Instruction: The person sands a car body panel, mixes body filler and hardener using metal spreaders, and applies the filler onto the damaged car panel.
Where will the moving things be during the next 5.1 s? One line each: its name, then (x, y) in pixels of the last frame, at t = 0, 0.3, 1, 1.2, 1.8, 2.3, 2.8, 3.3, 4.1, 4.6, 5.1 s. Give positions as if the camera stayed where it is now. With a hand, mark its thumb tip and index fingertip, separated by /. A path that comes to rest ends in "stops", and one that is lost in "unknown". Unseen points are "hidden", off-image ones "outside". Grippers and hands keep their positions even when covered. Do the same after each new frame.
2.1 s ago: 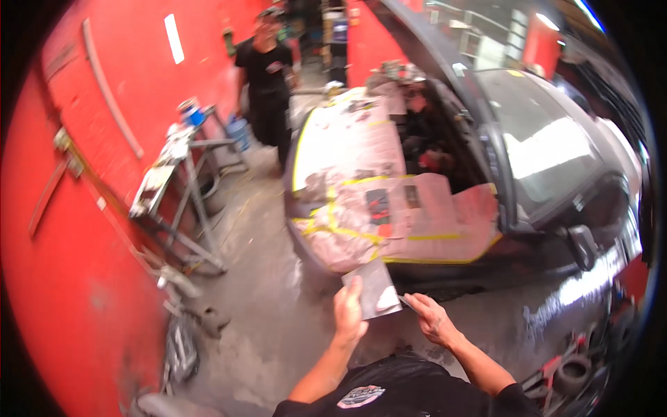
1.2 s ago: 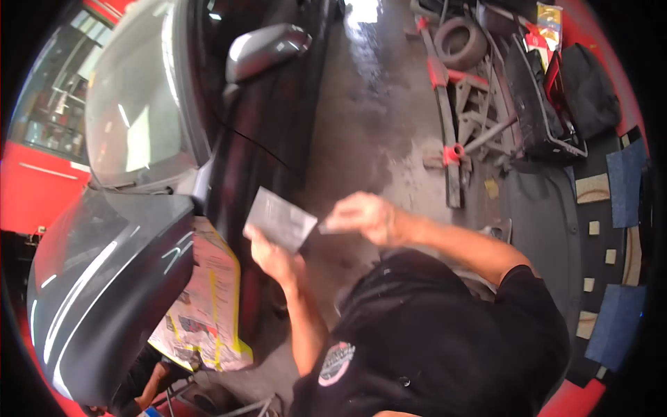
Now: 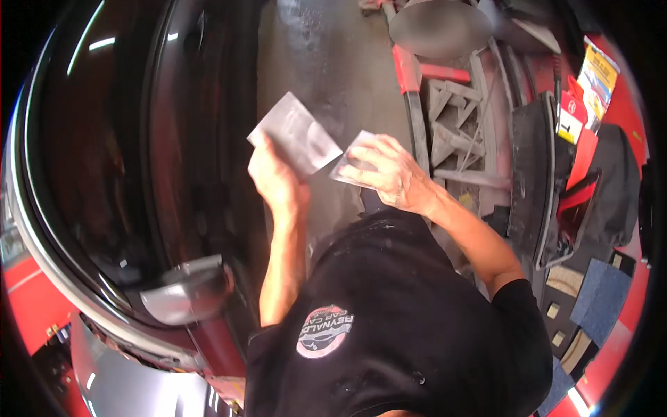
metal filler spreader: (296, 137) (313, 49) outside outside outside outside hidden hidden hidden hidden hidden
metal filler spreader: (356, 160) (358, 29) outside outside outside hidden hidden hidden hidden hidden hidden
left hand: (254, 133)/(281, 134) (299, 43)/(314, 43) outside outside outside unknown
right hand: (370, 180)/(346, 172) (379, 49)/(351, 26) outside outside outside unknown

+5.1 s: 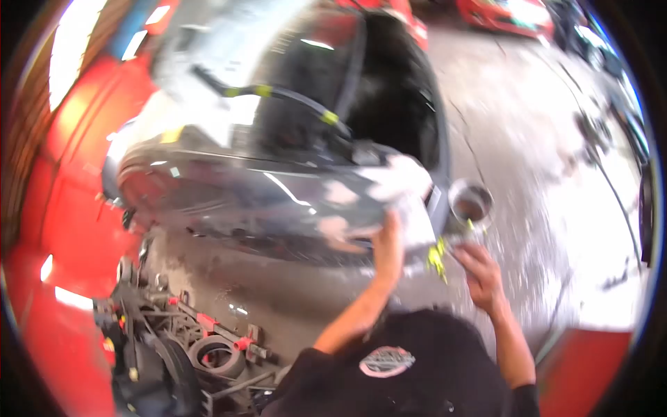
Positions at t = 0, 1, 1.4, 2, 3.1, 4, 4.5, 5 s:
metal filler spreader: (413, 223) (341, 229) (381, 242) (395, 245) (419, 256) (443, 260) (444, 259) (443, 271)
metal filler spreader: (459, 248) (397, 260) (422, 262) (431, 267) (437, 289) (485, 264) (472, 288) (474, 276)
left hand: (393, 214)/(394, 211) (321, 226)/(337, 219) (361, 231)/(375, 225) (367, 235)/(367, 226) (399, 243)/(414, 241) (426, 246)/(439, 242) (425, 248)/(437, 244) (431, 260)/(441, 253)
right hand: (469, 272)/(453, 254) (414, 275)/(390, 258) (434, 276)/(414, 256) (446, 284)/(422, 271) (447, 307)/(429, 287) (493, 280)/(482, 261) (482, 302)/(465, 288) (485, 290)/(466, 275)

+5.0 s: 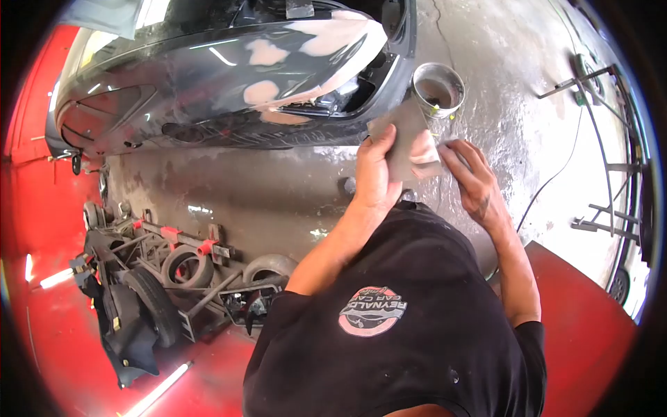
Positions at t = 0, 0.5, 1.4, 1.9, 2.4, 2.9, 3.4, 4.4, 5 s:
metal filler spreader: (406, 143) (369, 125) (338, 139) (304, 111) (302, 131) (315, 125) (312, 136) (336, 169) (324, 174)
metal filler spreader: (448, 156) (391, 161) (366, 131) (347, 162) (370, 169) (334, 179) (354, 172) (367, 192) (354, 213)
left hand: (388, 125)/(403, 119) (345, 111)/(377, 121) (324, 107)/(351, 127) (274, 92)/(302, 104) (284, 110)/(311, 112) (281, 103)/(312, 110) (287, 111)/(311, 110) (316, 151)/(341, 146) (291, 161)/(324, 158)
right hand: (462, 178)/(438, 153) (403, 192)/(386, 155) (377, 163)/(364, 128) (357, 197)/(339, 165) (375, 194)/(364, 158) (346, 206)/(331, 174) (361, 201)/(345, 168) (373, 220)/(347, 190) (369, 233)/(340, 211)

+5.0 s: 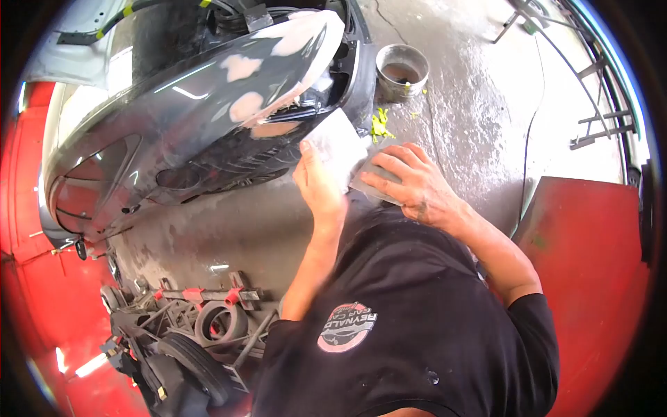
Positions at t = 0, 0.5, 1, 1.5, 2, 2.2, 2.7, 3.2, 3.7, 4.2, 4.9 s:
metal filler spreader: (335, 147) (345, 159) (341, 152) (349, 152) (334, 146) (321, 148) (332, 154) (327, 153) (335, 158) (319, 149) (301, 171)
metal filler spreader: (377, 173) (387, 165) (373, 177) (380, 174) (363, 165) (382, 170) (387, 158) (373, 173) (379, 171) (355, 167) (332, 188)
left hand: (299, 142)/(328, 134) (323, 153)/(336, 140) (307, 149)/(336, 139) (328, 144)/(344, 133) (306, 144)/(334, 134) (280, 149)/(305, 134) (305, 150)/(320, 138) (289, 146)/(316, 135) (310, 153)/(326, 137) (290, 153)/(314, 138) (281, 164)/(300, 152)
right hand: (399, 191)/(364, 174) (406, 191)/(371, 165) (393, 193)/(358, 177) (404, 190)/(362, 171) (391, 182)/(352, 165) (407, 191)/(371, 172) (406, 174)/(374, 152) (394, 194)/(359, 181) (398, 193)/(358, 174) (378, 187)/(338, 175) (346, 209)/(308, 188)

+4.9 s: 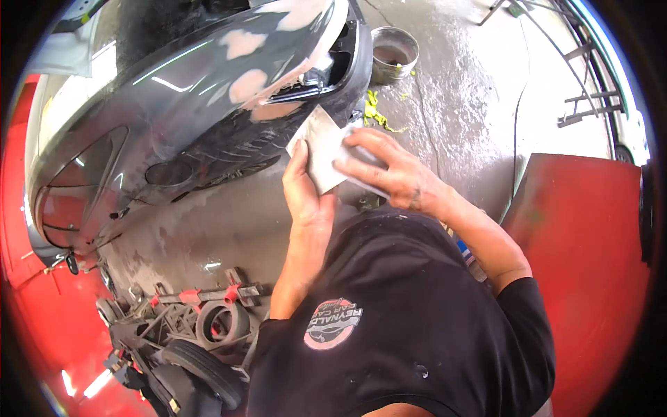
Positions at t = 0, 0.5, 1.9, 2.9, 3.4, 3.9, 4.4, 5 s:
metal filler spreader: (320, 149) (267, 168) (297, 173) (300, 175) (292, 177) (283, 180) (277, 185) (283, 175)
metal filler spreader: (364, 163) (314, 186) (332, 55) (337, 44) (323, 63) (315, 72) (309, 80) (330, 65)
left hand: (299, 142)/(316, 128) (247, 157)/(265, 150) (280, 165)/(288, 163) (284, 168)/(292, 165) (275, 171)/(284, 167) (267, 174)/(276, 170) (259, 179)/(269, 172) (262, 168)/(272, 161)
right hand: (377, 185)/(341, 164) (323, 219)/(297, 202) (327, 84)/(318, 64) (333, 69)/(323, 53) (317, 88)/(310, 73) (311, 98)/(303, 81) (305, 106)/(292, 89) (322, 92)/(315, 72)

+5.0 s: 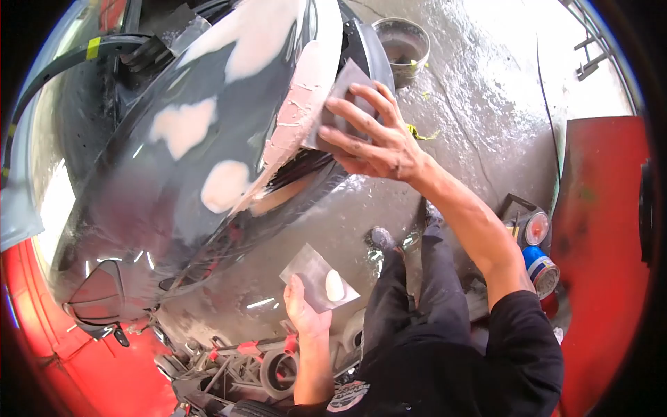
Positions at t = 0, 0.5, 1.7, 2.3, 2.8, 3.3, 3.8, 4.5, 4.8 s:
metal filler spreader: (319, 278) (306, 234) (288, 258) (321, 252) (326, 251) (326, 253) (320, 263) (313, 271) (312, 272)
metal filler spreader: (342, 107) (365, 237) (413, 179) (346, 102) (344, 87) (336, 104) (332, 129) (315, 146) (299, 150)
left hand: (290, 278)/(300, 262) (272, 242)/(290, 214) (257, 255)/(264, 235) (297, 248)/(306, 238) (303, 248)/(313, 237) (303, 250)/(313, 240) (298, 261)/(308, 251) (291, 271)/(300, 260) (288, 272)/(299, 261)
right hand: (342, 154)/(322, 133) (392, 257)/(363, 236) (470, 171)/(412, 151) (346, 146)/(342, 123) (350, 125)/(341, 109) (338, 147)/(327, 127) (330, 168)/(323, 151) (312, 179)/(304, 170) (300, 185)/(289, 179)

